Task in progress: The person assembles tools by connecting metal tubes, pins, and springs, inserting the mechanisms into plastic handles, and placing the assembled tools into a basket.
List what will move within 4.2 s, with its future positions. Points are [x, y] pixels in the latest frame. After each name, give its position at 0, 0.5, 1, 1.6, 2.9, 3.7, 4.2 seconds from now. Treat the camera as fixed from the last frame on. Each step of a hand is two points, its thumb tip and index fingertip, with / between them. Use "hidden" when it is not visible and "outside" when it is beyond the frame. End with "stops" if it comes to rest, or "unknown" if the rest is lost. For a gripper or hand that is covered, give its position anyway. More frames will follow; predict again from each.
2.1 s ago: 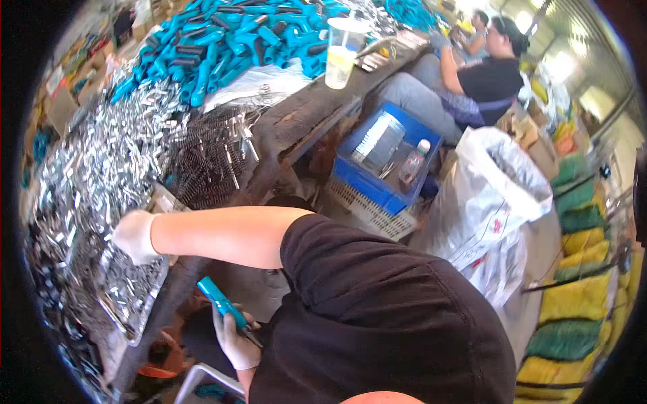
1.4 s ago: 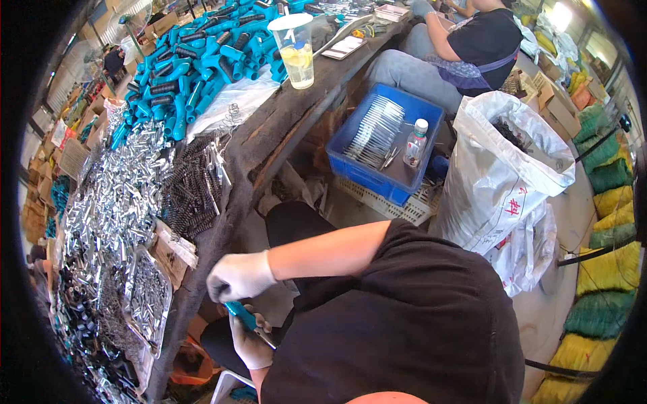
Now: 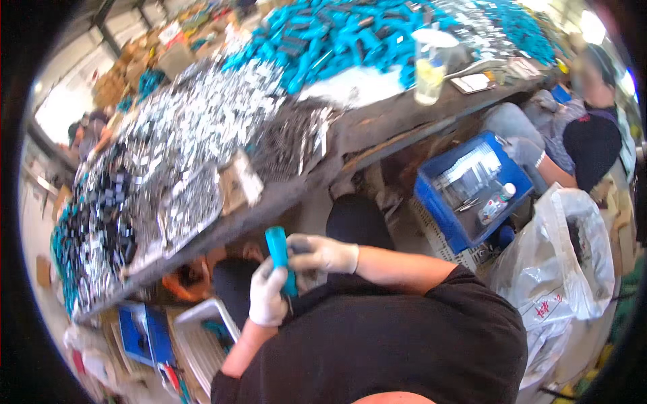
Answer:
teal tool barrel with metal tube: [281, 261] [259, 231] [256, 196] [278, 201] [282, 232] [269, 244] [294, 255]
black grip sleeve: hidden hidden hidden hidden [160, 165] [307, 227] [305, 222]
left hand: [284, 269]/[292, 254] [257, 233]/[262, 223] [249, 195]/[266, 197] [278, 211]/[282, 199] [282, 240]/[286, 232] [270, 258]/[271, 247] [295, 265]/[299, 257]
right hand: [290, 267]/[281, 259] [299, 268]/[295, 263] [303, 170]/[296, 166] [221, 143]/[219, 142] [166, 172]/[162, 162] [307, 238]/[297, 218] [303, 227]/[300, 214]

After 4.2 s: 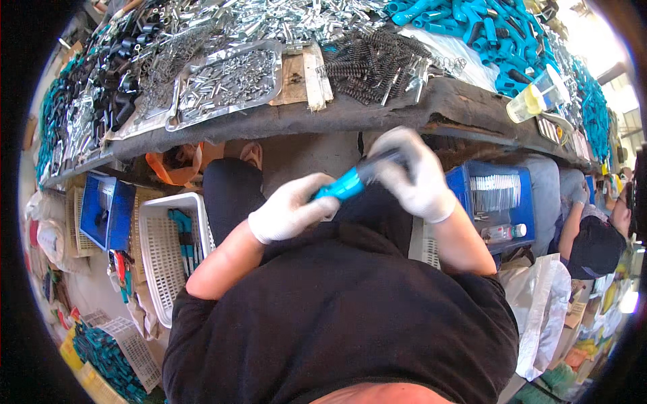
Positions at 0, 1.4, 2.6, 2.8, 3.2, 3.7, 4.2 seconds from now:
teal tool barrel with metal tube: [336, 191] [323, 149] [337, 170] [330, 145] [328, 106] [325, 107] [355, 128]
black grip sleeve: [379, 165] [328, 141] [350, 163] [334, 140] [329, 102] [324, 104] [365, 118]
teal and black pistol-grip handle: hidden hidden hidden hidden [473, 13] outside [458, 31]
left hand: [336, 204]/[336, 195] [340, 160]/[331, 156] [353, 182]/[348, 173] [347, 158]/[345, 151] [347, 121]/[342, 113] [342, 126]/[339, 117] [378, 136]/[370, 126]
right hand: [374, 169]/[377, 153] [409, 43]/[405, 43] [365, 146]/[373, 133] [385, 121]/[365, 72] [483, 27]/[477, 10] [482, 7]/[500, 7] [450, 48]/[456, 11]

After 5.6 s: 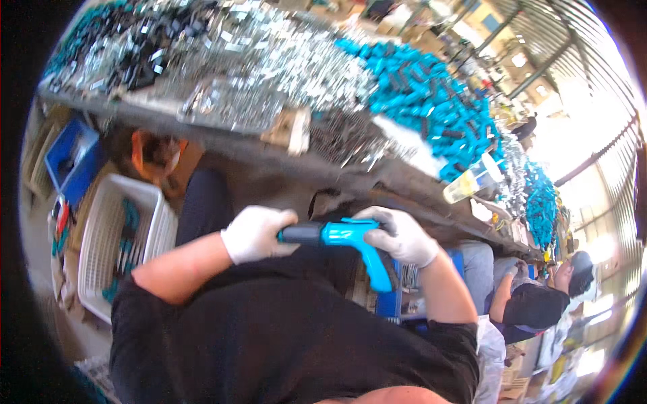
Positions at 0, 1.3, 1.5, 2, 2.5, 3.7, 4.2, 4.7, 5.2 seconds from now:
teal tool barrel with metal tube: [285, 235] [293, 237] [294, 237] [287, 230] [294, 251] [317, 158] [273, 170] [287, 181] [290, 189]
black grip sleeve: [301, 234] [300, 236] [300, 236] [293, 229] [301, 250] [332, 188] [271, 200] [280, 210] [282, 221]
teal and black pistol-grip handle: [362, 240] [342, 224] [340, 222] [328, 223] [348, 228] [354, 232] [273, 238] [273, 250] [272, 258]
left hand: [296, 247]/[290, 232] [282, 244]/[289, 232] [289, 246]/[286, 234] [287, 239]/[280, 229] [307, 269]/[303, 259] [298, 169]/[310, 177] [273, 174]/[285, 188] [276, 183]/[293, 209] [283, 194]/[300, 212]
right hand: [364, 235]/[358, 220] [332, 228]/[320, 214] [384, 208]/[374, 196] [357, 240]/[351, 217] [377, 219]/[381, 202] [332, 237]/[341, 230] [290, 252]/[291, 239] [285, 265]/[289, 258] [288, 267]/[292, 260]

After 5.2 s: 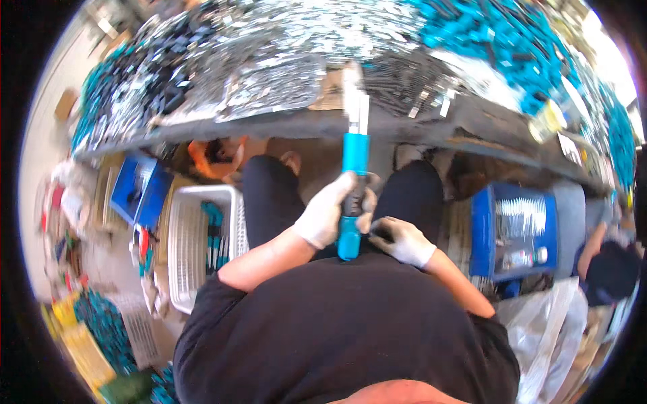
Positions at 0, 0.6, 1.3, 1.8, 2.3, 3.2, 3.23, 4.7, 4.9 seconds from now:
teal tool barrel with metal tube: [355, 160] [245, 134] [220, 178] [203, 181] [293, 145] [342, 146] [334, 147] [219, 163] [231, 152]
black grip sleeve: [353, 197] [264, 158] [233, 195] [218, 197] [298, 180] [355, 185] [349, 185] [233, 182] [244, 175]
teal and black pistol-grip handle: [349, 239] [285, 194] [248, 220] [234, 224] [301, 234] [375, 216] [373, 209] [249, 206] [258, 198]
flat metal blade: hidden hidden hidden hidden [307, 172] [413, 140] [421, 134] [200, 107] [200, 107]
left hand: [347, 168]/[373, 181] [246, 139]/[271, 143] [216, 185]/[238, 185] [210, 185]/[222, 186] [310, 196]/[312, 168] [366, 199]/[365, 165] [362, 197]/[361, 164] [219, 164]/[234, 160] [234, 150]/[247, 145]
right hand: [372, 240]/[376, 231] [378, 232]/[377, 224] [204, 114]/[210, 115] [191, 111]/[190, 103] [330, 187]/[336, 171] [411, 150]/[408, 151] [414, 150]/[412, 151] [319, 41]/[318, 39] [336, 50]/[335, 49]

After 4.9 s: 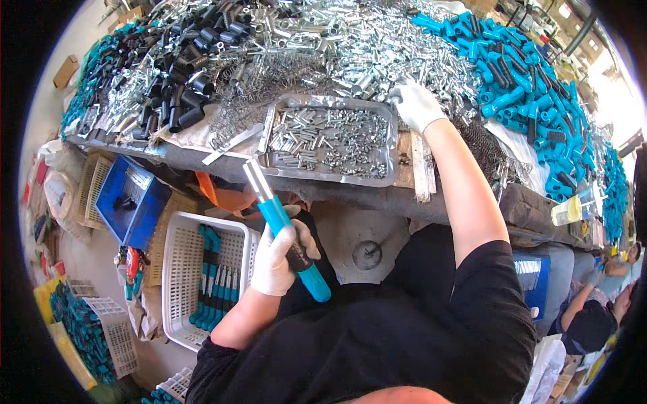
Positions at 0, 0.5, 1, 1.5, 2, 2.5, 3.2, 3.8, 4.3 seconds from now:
teal tool barrel with metal tube: [278, 220] [360, 262] [418, 304] [407, 305] [403, 303] [402, 309] [403, 310] [411, 310] [422, 316]
black grip sleeve: [296, 254] [351, 291] hidden hidden hidden hidden hidden hidden hidden
teal and black pistol-grip handle: [315, 285] [342, 313] [347, 322] [310, 307] [304, 298] [314, 306] [337, 312] [358, 311] [378, 308]
silver metal nozzle tip: hidden [467, 123] [493, 294] [463, 296] [449, 295] [456, 307] [462, 312] [464, 317] [466, 325]
left hand: [287, 225]/[295, 210] [368, 240]/[377, 219] [442, 313]/[436, 293] [428, 317]/[424, 296] [422, 316]/[415, 294] [422, 322]/[416, 303] [417, 321]/[414, 302] [423, 321]/[421, 303] [433, 329]/[429, 314]
right hand: [397, 98]/[392, 96] [471, 123]/[465, 115] [505, 288]/[512, 290] [461, 298]/[460, 290] [449, 297]/[447, 288] [457, 302]/[455, 293] [454, 315]/[455, 304] [457, 322]/[457, 311] [458, 331]/[459, 317]

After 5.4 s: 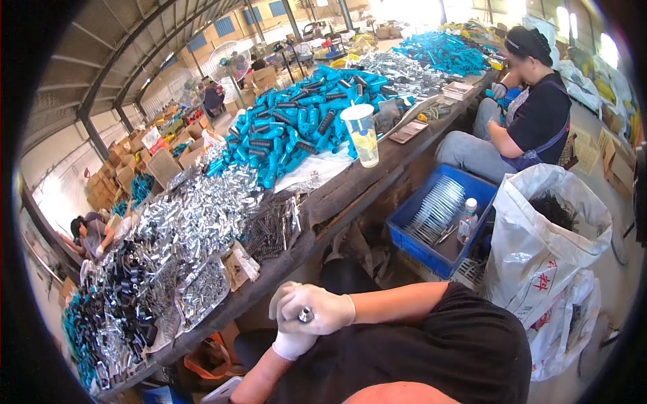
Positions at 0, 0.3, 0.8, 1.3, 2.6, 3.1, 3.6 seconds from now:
silver metal nozzle tip: [305, 315] [285, 309] [304, 311] [227, 321] hidden hidden hidden
left hand: [308, 303]/[305, 286] [304, 307]/[297, 297] [312, 306]/[306, 297] [244, 308]/[256, 311] [290, 321]/[296, 322] stops
right hand: [285, 332]/[298, 324] [271, 328]/[276, 319] [283, 322]/[294, 322] [322, 337]/[304, 309] [334, 317]/[339, 314] [327, 314]/[330, 311] [327, 321]/[327, 317]

